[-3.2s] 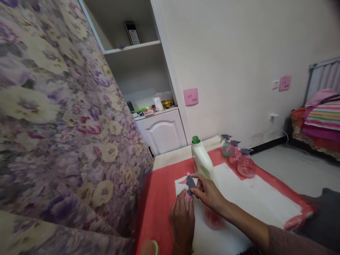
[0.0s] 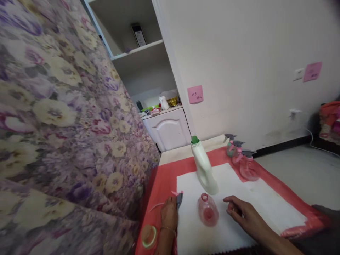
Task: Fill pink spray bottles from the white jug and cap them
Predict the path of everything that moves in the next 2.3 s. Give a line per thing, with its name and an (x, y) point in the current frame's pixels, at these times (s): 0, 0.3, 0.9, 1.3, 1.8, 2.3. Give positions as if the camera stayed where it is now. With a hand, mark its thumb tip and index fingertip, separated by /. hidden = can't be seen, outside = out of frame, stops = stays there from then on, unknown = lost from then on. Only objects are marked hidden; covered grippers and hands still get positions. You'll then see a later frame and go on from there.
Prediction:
left hand: (174, 205)/(177, 201) (174, 209)/(178, 206) (182, 214)/(182, 200) (211, 215)/(196, 195) (215, 213)/(199, 197) (218, 215)/(199, 197)
right hand: (228, 209)/(223, 204) (231, 211)/(226, 206) (241, 228)/(230, 218) (241, 230)/(230, 220) (244, 226)/(234, 218) (242, 221)/(232, 213)

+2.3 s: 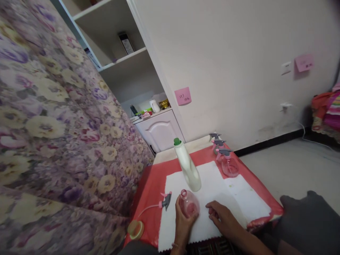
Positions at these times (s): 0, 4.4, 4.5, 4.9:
right hand: (214, 217)/(206, 209) (203, 216)/(201, 219) (207, 215)/(206, 228) (206, 176)/(205, 177)

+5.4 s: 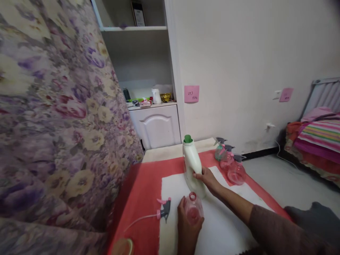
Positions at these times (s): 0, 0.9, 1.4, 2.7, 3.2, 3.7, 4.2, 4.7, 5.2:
white jug with green spout: (193, 168) (249, 197) (253, 201) (249, 193) (248, 191) (247, 188) (246, 186) stops
left hand: (197, 218)/(184, 198) (200, 216)/(185, 193) (194, 203)/(192, 191) (195, 199)/(196, 193) stops
right hand: (194, 175)/(195, 173) (249, 194)/(249, 191) (249, 194)/(244, 189) (238, 185)/(222, 175) unknown

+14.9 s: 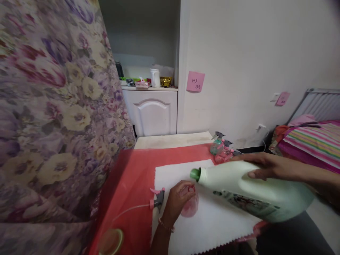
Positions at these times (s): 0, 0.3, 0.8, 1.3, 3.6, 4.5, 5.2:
grey and pink spray head with tube: (158, 199) (158, 199) (158, 199) (158, 199) (173, 180) (214, 184) (214, 168)
white jug with green spout: hidden (219, 160) (188, 156) stops
translucent pink spray bottle: (189, 203) (189, 203) (189, 200) (190, 200) (208, 204) stops
left hand: (194, 192)/(195, 187) (193, 193)/(194, 184) (193, 202)/(192, 184) (193, 209)/(189, 184) (169, 189)/(167, 183) (220, 188)/(207, 183) (219, 175)/(209, 174)

